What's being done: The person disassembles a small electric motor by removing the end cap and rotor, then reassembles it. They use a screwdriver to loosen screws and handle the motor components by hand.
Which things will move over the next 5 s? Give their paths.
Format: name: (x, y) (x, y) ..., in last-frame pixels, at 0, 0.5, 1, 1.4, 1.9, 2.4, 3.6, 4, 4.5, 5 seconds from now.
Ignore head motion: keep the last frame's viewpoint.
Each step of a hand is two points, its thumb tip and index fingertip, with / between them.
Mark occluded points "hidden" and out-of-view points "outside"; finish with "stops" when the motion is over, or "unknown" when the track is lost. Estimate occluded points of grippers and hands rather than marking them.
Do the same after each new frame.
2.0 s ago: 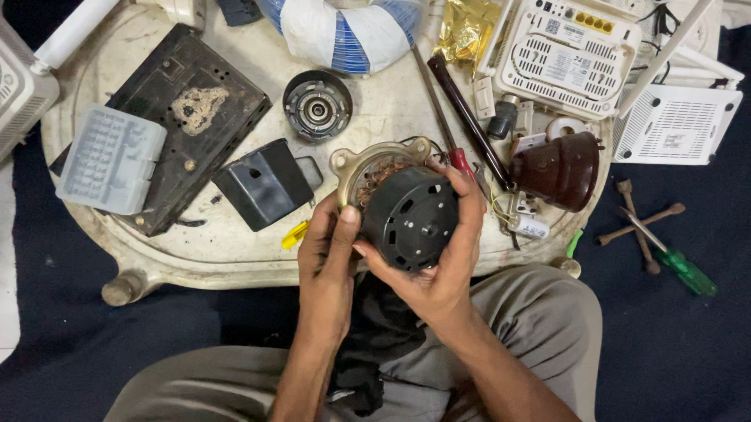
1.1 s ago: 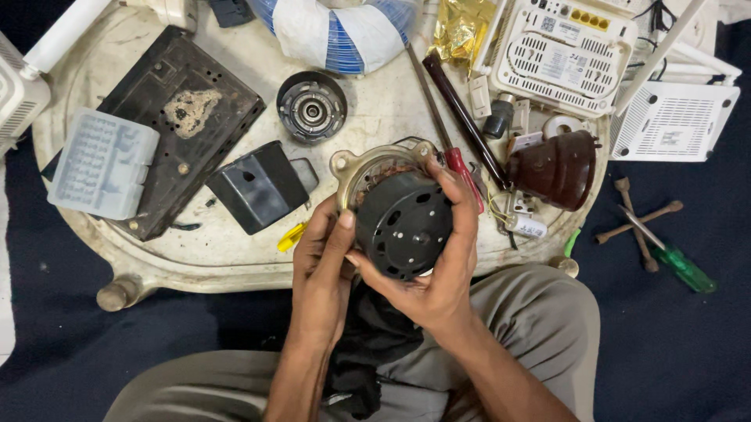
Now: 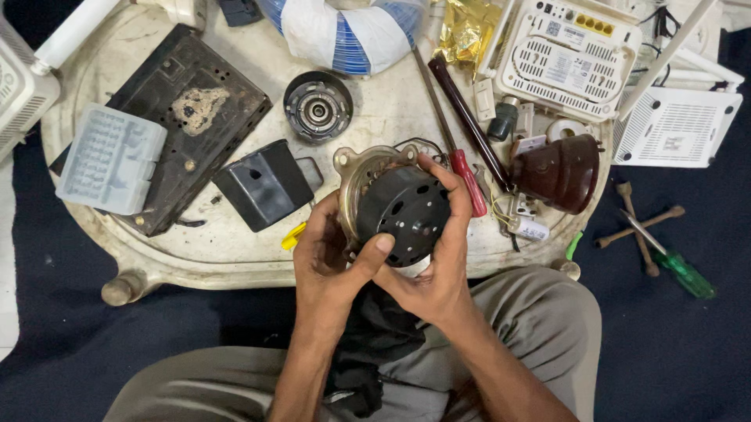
small electric motor with black end cap and brass flange: (397, 211) (391, 219) (392, 235) (401, 233) (389, 229) (385, 220) (399, 220) (395, 225) (385, 218) (383, 219)
left hand: (388, 239)/(362, 193) (409, 256)/(353, 188) (332, 207)/(372, 191) (343, 216)/(383, 183) (413, 260)/(371, 178) (396, 247)/(367, 203) (397, 254)/(371, 203) (417, 259)/(359, 203) (361, 226)/(350, 191) (312, 208)/(347, 179)
right hand: (361, 257)/(435, 165) (361, 276)/(434, 183) (357, 288)/(417, 199) (366, 275)/(435, 182) (356, 283)/(431, 190) (366, 282)/(440, 147) (395, 281)/(400, 193) (393, 285)/(397, 180) (368, 272)/(438, 177) (360, 275)/(420, 177)

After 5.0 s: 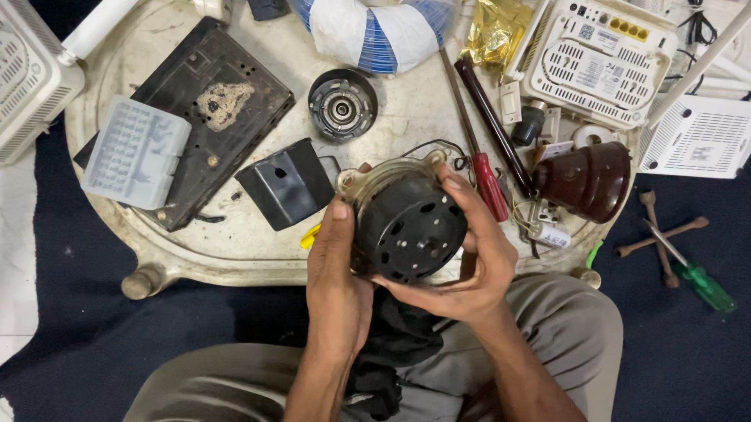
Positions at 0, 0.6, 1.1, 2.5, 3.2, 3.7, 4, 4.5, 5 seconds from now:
small electric motor with black end cap and brass flange: (408, 222) (417, 224) (414, 222) (411, 233) (412, 232) (415, 234) (407, 237) (405, 244) (402, 233)
left hand: (338, 207)/(371, 177) (350, 207)/(378, 177) (343, 201)/(378, 177) (337, 212)/(377, 184) (341, 211)/(379, 185) (420, 271)/(387, 188) (408, 260)/(381, 186) (398, 279)/(382, 187) (400, 264)/(376, 184)
right hand: (381, 276)/(452, 181) (380, 275)/(476, 188) (382, 273)/(461, 186) (368, 282)/(481, 223) (365, 280)/(480, 219) (372, 275)/(484, 236) (370, 281)/(476, 238) (424, 284)/(467, 196) (439, 263)/(449, 180)

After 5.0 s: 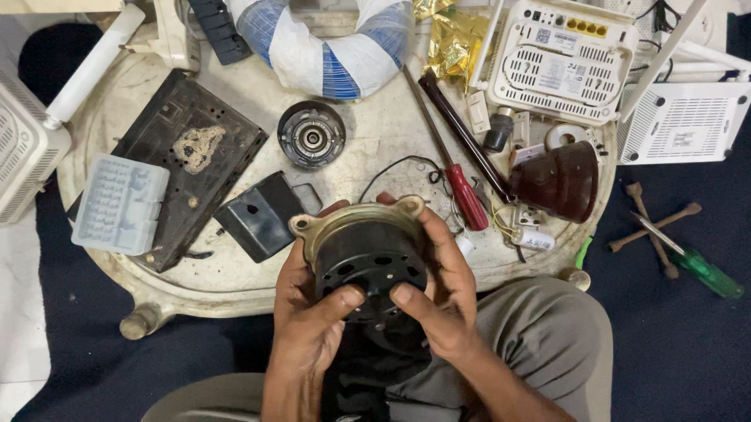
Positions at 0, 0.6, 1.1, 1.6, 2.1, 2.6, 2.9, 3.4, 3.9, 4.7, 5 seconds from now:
small electric motor with black end cap and brass flange: (365, 260) (365, 262) (365, 260) (363, 259) (364, 248) (364, 246) (370, 243) (386, 226) (414, 214) (446, 203) (460, 199)
left hand: (360, 292)/(341, 214) (360, 285)/(340, 215) (362, 283)/(339, 216) (362, 275)/(340, 227) (361, 255)/(347, 223) (361, 249)/(355, 219) (355, 240)/(357, 218) (269, 226)/(324, 200) (314, 257)/(311, 237) (340, 257)/(346, 248) (343, 253)/(342, 242)
right hand: (398, 287)/(407, 203) (396, 285)/(405, 202) (398, 283)/(401, 202) (398, 274)/(397, 201) (394, 258)/(394, 203) (395, 250)/(394, 202) (397, 245)/(391, 204) (416, 230)/(407, 200) (442, 223)/(440, 186) (469, 211)/(463, 193) (484, 209)/(472, 192)

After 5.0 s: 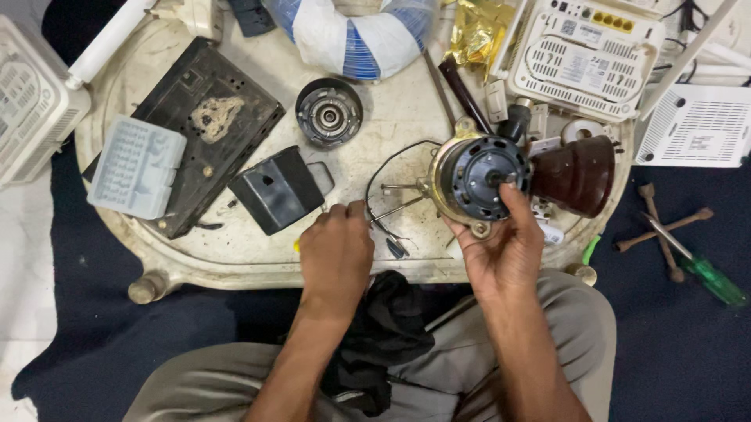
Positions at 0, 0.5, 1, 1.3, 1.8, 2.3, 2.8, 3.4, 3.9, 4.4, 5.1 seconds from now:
small electric motor with black end cap and brass flange: (481, 178) (452, 185) (435, 191) (433, 192) (435, 191) (434, 194) (420, 199) (408, 209) stops
long thin metal screw: hidden (376, 209) (378, 196) (376, 197) (373, 200) (369, 202) (404, 212) (382, 198) (400, 213) (429, 213) (432, 216)
left hand: (357, 227)/(356, 216) (368, 206)/(361, 178) (380, 202)/(368, 178) (403, 240)/(409, 215) (399, 227)/(401, 200) (359, 209)/(332, 191) (388, 223)/(358, 210) (360, 216)/(330, 200) (378, 228)/(348, 216) (420, 240)/(404, 229) (427, 243)/(404, 233)
right hand: (506, 188)/(493, 172) (472, 194)/(478, 166) (456, 197)/(461, 168) (456, 197)/(461, 168) (457, 197)/(468, 169) (452, 203)/(468, 164) (437, 217)/(457, 167) (424, 230)/(439, 178) (424, 232)/(441, 173) (424, 233)/(447, 164) (424, 239)/(450, 164)

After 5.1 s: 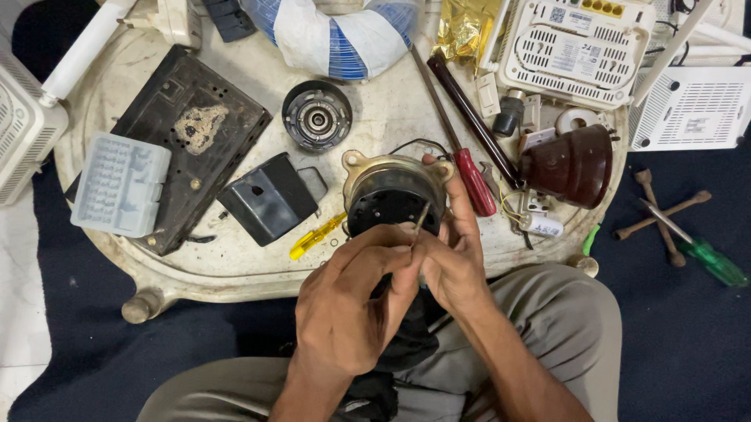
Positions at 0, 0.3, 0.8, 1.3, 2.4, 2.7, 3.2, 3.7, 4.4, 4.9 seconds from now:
small electric motor with black end cap and brass flange: (395, 206) (394, 207) (391, 206) (389, 204) (390, 201) (398, 198) (404, 192) (426, 186) (444, 195) (459, 187)
long thin metal screw: (420, 222) (419, 218) hidden hidden hidden (407, 205) (394, 212) (377, 224) hidden hidden
left hand: (416, 249)/(391, 241) (421, 251)/(403, 232) (415, 248)/(409, 222) (417, 241)/(410, 222) (407, 226)/(403, 209) (397, 227)/(389, 208) (386, 233)/(367, 224) (362, 237)/(355, 220) (378, 236)/(379, 218) (385, 237)/(388, 221)
right hand: (415, 239)/(439, 160) (412, 237)/(436, 163) (414, 232)/(433, 165) (413, 235)/(432, 165) (410, 235)/(431, 164) (412, 228)/(439, 167) (396, 227)/(437, 168) (408, 228)/(471, 186) (415, 235)/(458, 228) (425, 234)/(477, 212)

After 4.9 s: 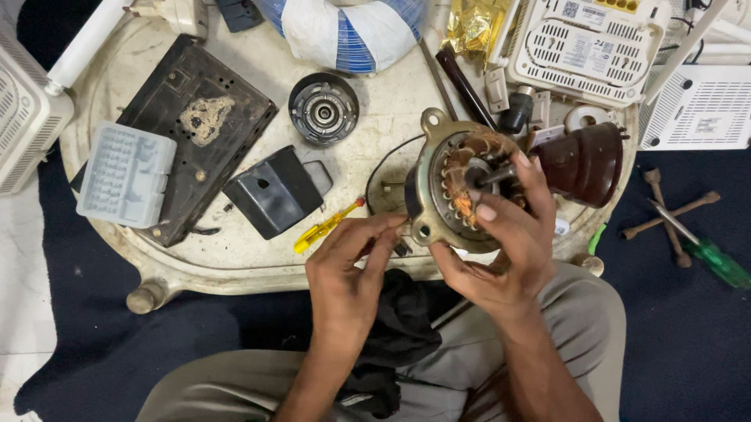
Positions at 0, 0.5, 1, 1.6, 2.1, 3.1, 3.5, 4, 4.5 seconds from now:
small electric motor with black end cap and brass flange: (466, 185) (437, 188) (421, 207) (429, 205) (433, 202) (423, 197) (428, 200) stops
left hand: (390, 235)/(393, 218) (389, 228)/(394, 211) (368, 239)/(375, 213) (372, 227)/(356, 190) (365, 222)/(375, 197) (363, 224)/(386, 218) (369, 224)/(390, 214) (402, 231)/(408, 223) (399, 228)/(407, 213)
right hand: (430, 232)/(484, 210) (416, 228)/(435, 209) (375, 267)/(432, 228) (482, 199)/(464, 145) (492, 185)/(473, 154) (454, 187)/(455, 150) (474, 181)/(450, 156) (472, 186)/(461, 157) (469, 184)/(441, 167)

